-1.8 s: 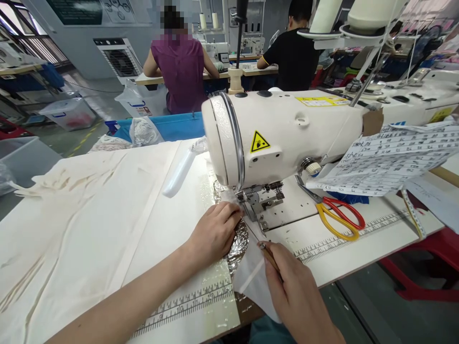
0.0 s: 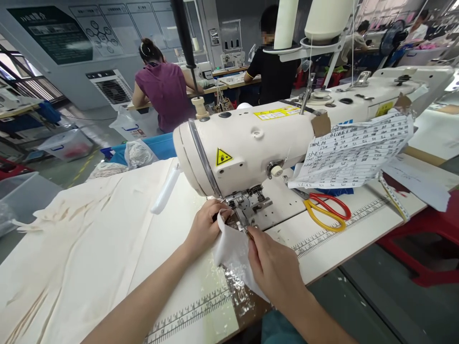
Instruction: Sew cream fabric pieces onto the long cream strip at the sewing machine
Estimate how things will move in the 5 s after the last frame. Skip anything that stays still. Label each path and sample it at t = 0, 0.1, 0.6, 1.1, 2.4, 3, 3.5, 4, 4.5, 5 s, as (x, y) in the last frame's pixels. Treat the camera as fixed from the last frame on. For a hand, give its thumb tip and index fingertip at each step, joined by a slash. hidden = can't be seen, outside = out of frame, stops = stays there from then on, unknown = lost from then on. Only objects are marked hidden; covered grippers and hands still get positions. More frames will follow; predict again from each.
wooden-handled awl: (250, 234) (250, 234) (248, 233) (246, 232) hidden (284, 285) (276, 275) (265, 266) (255, 256) (254, 256)
cream fabric piece: (235, 252) (235, 252) (234, 251) (234, 251) (253, 280) (256, 277) (256, 275) (254, 265) (245, 255) (234, 253)
left hand: (228, 209)/(230, 215) (229, 209)/(230, 215) (229, 210)/(230, 216) (230, 211)/(230, 212) (231, 231)/(237, 217) (232, 236)/(238, 217) (232, 234)/(237, 216) (237, 244)/(240, 220) (234, 239)/(240, 219) (222, 226)/(232, 215)

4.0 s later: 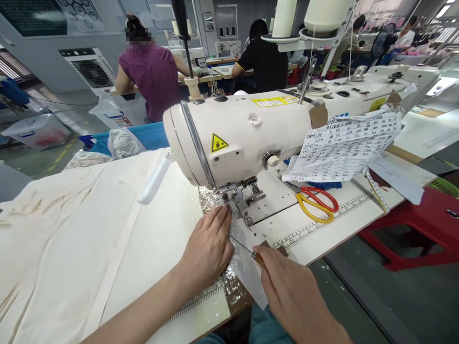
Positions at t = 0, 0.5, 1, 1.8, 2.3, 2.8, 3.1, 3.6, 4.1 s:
wooden-handled awl: (257, 256) (247, 247) (246, 247) (280, 257) (278, 256) (281, 253) (275, 252) (240, 249) (229, 237)
cream fabric piece: (246, 256) (237, 247) (226, 244) (215, 209) (211, 205) (208, 201) (205, 195) (203, 189) (203, 188)
long cream strip: (251, 237) (251, 237) (251, 237) (256, 264) (254, 264) (253, 263) (252, 261) hidden hidden
left hand: (229, 235)/(233, 213) (227, 230)/(233, 212) (214, 218)/(225, 207) (232, 236)/(234, 216) (231, 239)/(235, 219) (234, 239)/(235, 217) (234, 234)/(233, 213) (226, 224)/(230, 211) (222, 222)/(228, 211)
right hand: (266, 265)/(251, 252) (257, 255)/(242, 244) (250, 257)/(239, 244) (277, 262)/(265, 247) (275, 262)/(263, 248) (274, 261)/(267, 243) (274, 257)/(270, 236) (236, 247)/(228, 240) (232, 242)/(229, 229)

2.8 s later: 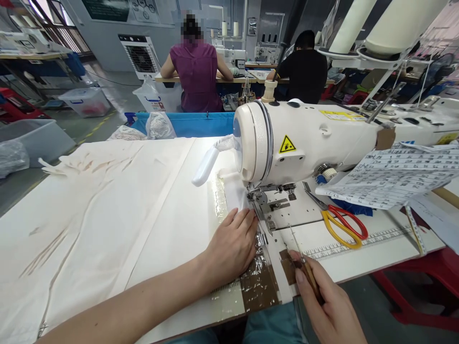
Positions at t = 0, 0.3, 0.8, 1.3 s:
wooden-handled awl: (305, 265) (300, 262) (265, 250) (254, 236)
cream fabric piece: (236, 196) (234, 190) (233, 184) (233, 183)
left hand: (256, 239)/(259, 218) (256, 234)/(257, 214) (250, 223)/(254, 211) (247, 220)/(252, 210)
right hand: (297, 271)/(289, 251) (300, 268)/(295, 245) (261, 247)/(253, 238) (258, 241)/(253, 227)

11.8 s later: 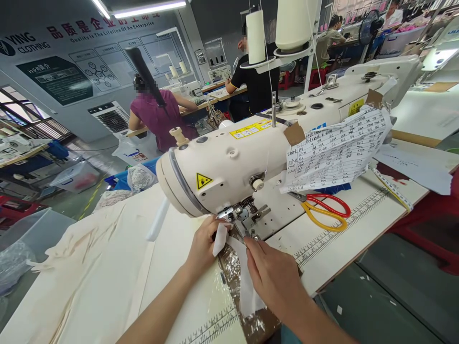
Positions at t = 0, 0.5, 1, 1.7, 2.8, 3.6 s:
wooden-handled awl: (252, 240) (255, 239) (254, 239) (253, 237) (253, 238) (281, 323)
cream fabric piece: (240, 256) (241, 256) (241, 256) (240, 256) (241, 258) (256, 299)
left hand: (226, 228)/(231, 229) (225, 227)/(231, 229) (226, 227)/(231, 229) (228, 228)/(232, 228) (226, 226)/(227, 230) (228, 240)/(238, 233)
right hand: (252, 251)/(244, 240) (253, 254)/(245, 241) (255, 253)/(245, 242) (253, 250)/(243, 238) (252, 250)/(244, 239) (291, 325)/(273, 322)

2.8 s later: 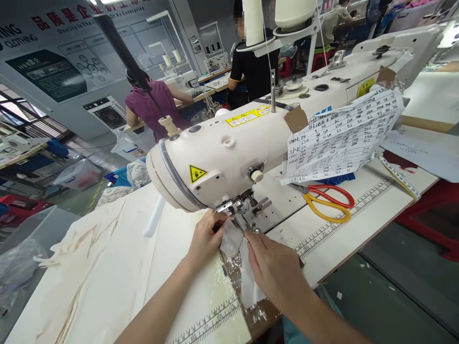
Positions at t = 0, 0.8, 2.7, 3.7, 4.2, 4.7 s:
wooden-handled awl: (254, 231) (283, 313) (288, 288) (260, 256) (254, 252) (213, 312)
cream fabric piece: (242, 251) (258, 291) (265, 306) (248, 286) (243, 276) (226, 313)
long cream strip: hidden (270, 269) (260, 256) (244, 242) (244, 254) (245, 273)
left hand: (226, 220)/(227, 223) (228, 234)/(238, 227) (220, 235)/(237, 225) (226, 241)/(237, 231) (228, 238)/(232, 222) (230, 222)/(232, 228)
right hand: (253, 243)/(245, 232) (293, 316)/(274, 312) (278, 291)/(272, 282) (259, 262)/(249, 257) (256, 259)/(245, 253) (223, 314)/(202, 300)

